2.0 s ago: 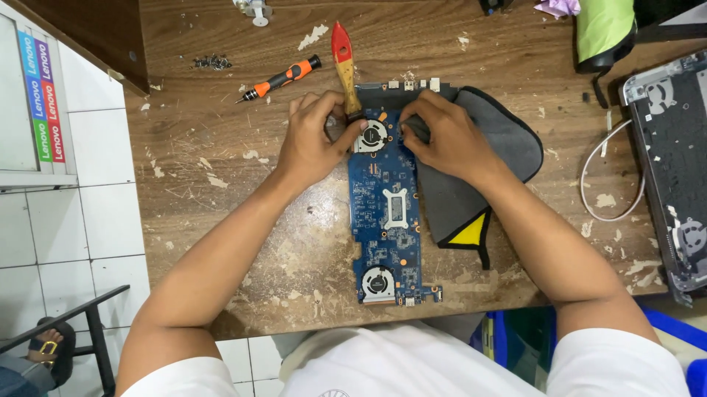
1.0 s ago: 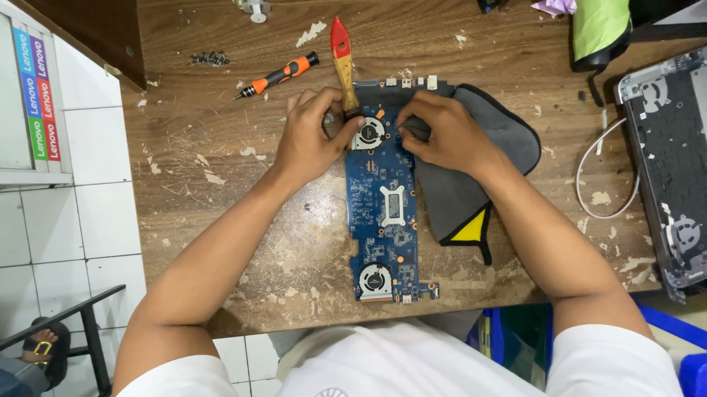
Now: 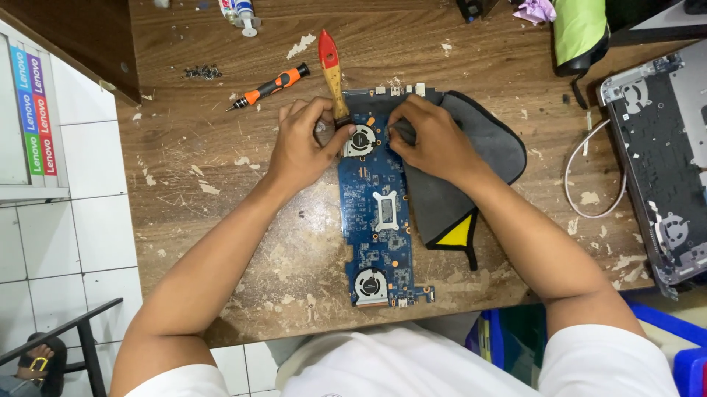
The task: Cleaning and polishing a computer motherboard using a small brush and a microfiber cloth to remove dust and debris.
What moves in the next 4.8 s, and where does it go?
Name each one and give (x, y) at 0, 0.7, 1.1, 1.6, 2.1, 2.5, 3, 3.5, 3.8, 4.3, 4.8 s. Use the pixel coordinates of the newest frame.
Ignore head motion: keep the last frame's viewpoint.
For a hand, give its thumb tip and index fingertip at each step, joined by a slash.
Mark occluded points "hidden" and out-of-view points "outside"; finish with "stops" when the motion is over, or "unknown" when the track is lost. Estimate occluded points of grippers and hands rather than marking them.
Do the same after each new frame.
small brush with red-tipped wooden handle: (333, 76) (333, 75) (333, 75) (334, 75) (334, 75) (334, 75) (334, 74) (335, 75) (322, 72) (317, 86) (328, 97)
gray and yellow microfiber cloth: (454, 173) (454, 174) (456, 174) (455, 173) (456, 173) (454, 174) (455, 172) (453, 173) (452, 172) (416, 157) (412, 152)
left hand: (352, 131)/(335, 117) (353, 130)/(336, 117) (352, 131)/(336, 117) (351, 132)/(336, 117) (352, 132)/(336, 117) (349, 131)/(336, 118) (351, 132)/(336, 119) (349, 132)/(336, 120) (342, 121)/(330, 111) (322, 126)/(317, 119) (327, 156)/(313, 132)
right hand: (393, 134)/(390, 124) (392, 133)/(390, 125) (391, 137)/(388, 130) (394, 132)/(390, 125) (393, 136)/(389, 128) (392, 131)/(389, 124) (392, 133)/(389, 126) (394, 132)/(390, 125) (388, 133)/(384, 126) (344, 135)/(336, 130) (341, 136)/(336, 129)

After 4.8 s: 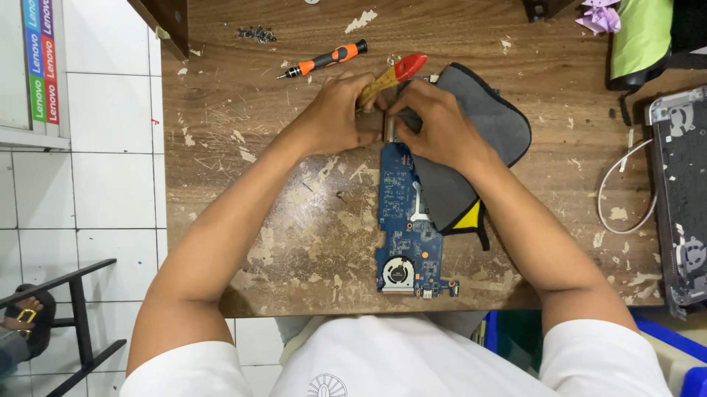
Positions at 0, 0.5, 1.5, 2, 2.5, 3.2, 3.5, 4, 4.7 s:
gray and yellow microfiber cloth: (464, 146) (461, 144) (460, 147) (463, 145) (472, 145) (475, 147) (478, 146) stops
right hand: (393, 121)/(389, 112) (395, 122)/(390, 112) (394, 128)/(409, 133) (400, 119)/(414, 126) (405, 125)/(423, 130) (418, 119)/(433, 122) (422, 114)/(438, 121) (424, 128)/(438, 129) (416, 126)/(433, 129)

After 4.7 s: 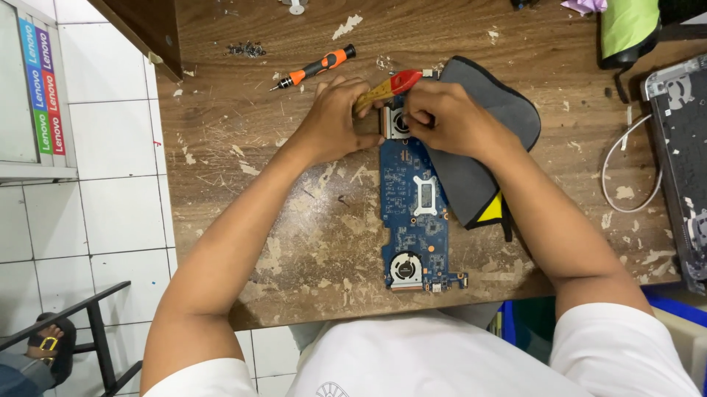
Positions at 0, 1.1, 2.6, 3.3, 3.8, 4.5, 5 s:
gray and yellow microfiber cloth: (478, 140) (475, 142) (462, 135) (465, 137) (468, 138) (480, 144) (474, 142)
right hand: (412, 123)/(429, 124) (405, 135)/(426, 136) (395, 118)/(412, 126) (391, 129)/(413, 132) (394, 130)/(414, 132) (411, 141)/(426, 138) (400, 137)/(420, 140)

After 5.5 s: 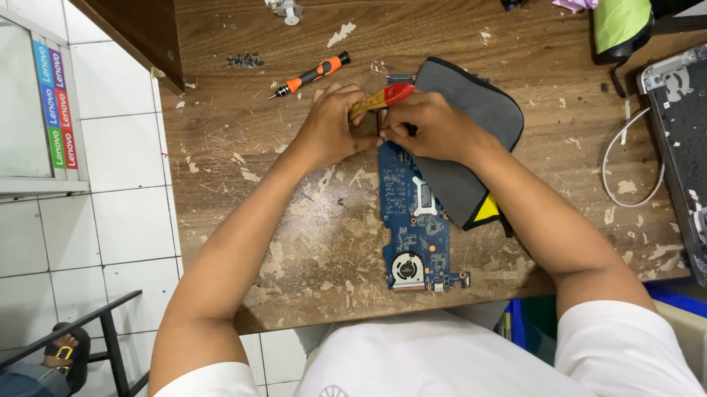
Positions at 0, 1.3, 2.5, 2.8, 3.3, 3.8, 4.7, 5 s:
right hand: (390, 132)/(405, 137) (390, 116)/(386, 109) (389, 133)/(390, 126) (386, 138)/(385, 131) (394, 142)/(389, 137) (404, 133)/(401, 125) (401, 116)/(400, 113) (396, 113)/(393, 113)

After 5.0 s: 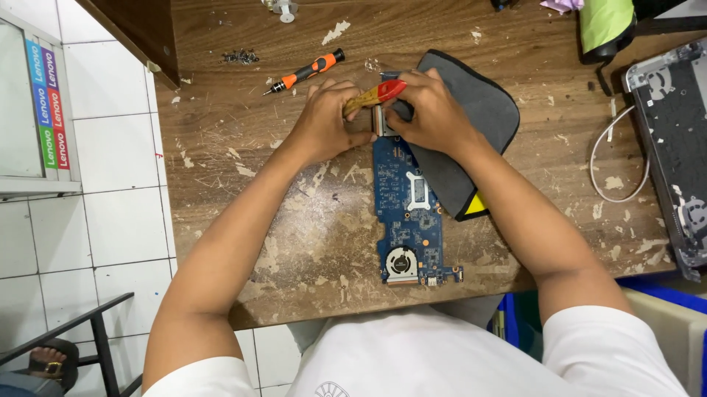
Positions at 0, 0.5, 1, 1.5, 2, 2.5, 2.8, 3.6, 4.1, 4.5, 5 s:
gray and yellow microfiber cloth: (460, 131) (464, 130) (474, 130) (473, 133) (468, 137) (493, 188) (492, 187) (501, 182) (497, 184) (492, 191) (483, 191)
left hand: (376, 140)/(350, 124) (378, 140)/(350, 124) (379, 140)/(352, 125) (375, 140)/(351, 125) (378, 142)/(349, 125) (379, 143)/(356, 127) (384, 147)/(370, 118) (384, 147)/(371, 113) (383, 147)/(371, 113) (382, 147)/(371, 111) (383, 149)/(367, 119)
right hand: (390, 110)/(387, 109) (404, 110)/(407, 114) (410, 127)/(410, 110) (407, 129)/(403, 125) (406, 115)/(405, 107) (429, 182)/(428, 178) (426, 184)/(425, 181) (432, 180)/(424, 177) (430, 191)/(422, 184) (435, 210)/(438, 206) (422, 205)/(431, 210)

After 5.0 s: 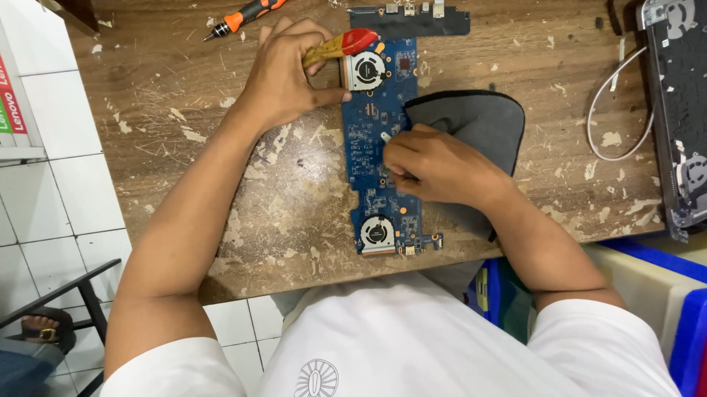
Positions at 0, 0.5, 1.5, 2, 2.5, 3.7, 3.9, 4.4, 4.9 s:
small brush with red-tipped wooden handle: (336, 47) (336, 47) (335, 50) (337, 51) (336, 51) (348, 58) (350, 58) (346, 50) (348, 49)
gray and yellow microfiber cloth: (466, 152) (469, 147) (476, 152) (468, 153) (481, 152) (428, 168) (427, 167) (435, 169) (426, 148)
left hand: (354, 104)/(334, 68) (354, 103)/(335, 66) (353, 106)/(339, 63) (352, 105)/(337, 69) (353, 106)/(337, 67) (355, 130)/(342, 64) (356, 131)/(338, 72) (349, 100)/(321, 83) (347, 90)/(311, 81)
right hand: (399, 169)/(407, 175) (395, 154)/(406, 158) (400, 165)/(421, 169) (394, 169)/(404, 180) (419, 171)/(426, 177) (362, 192)/(365, 199) (361, 186)/(360, 190) (397, 101)/(398, 95) (353, 110)/(348, 108)

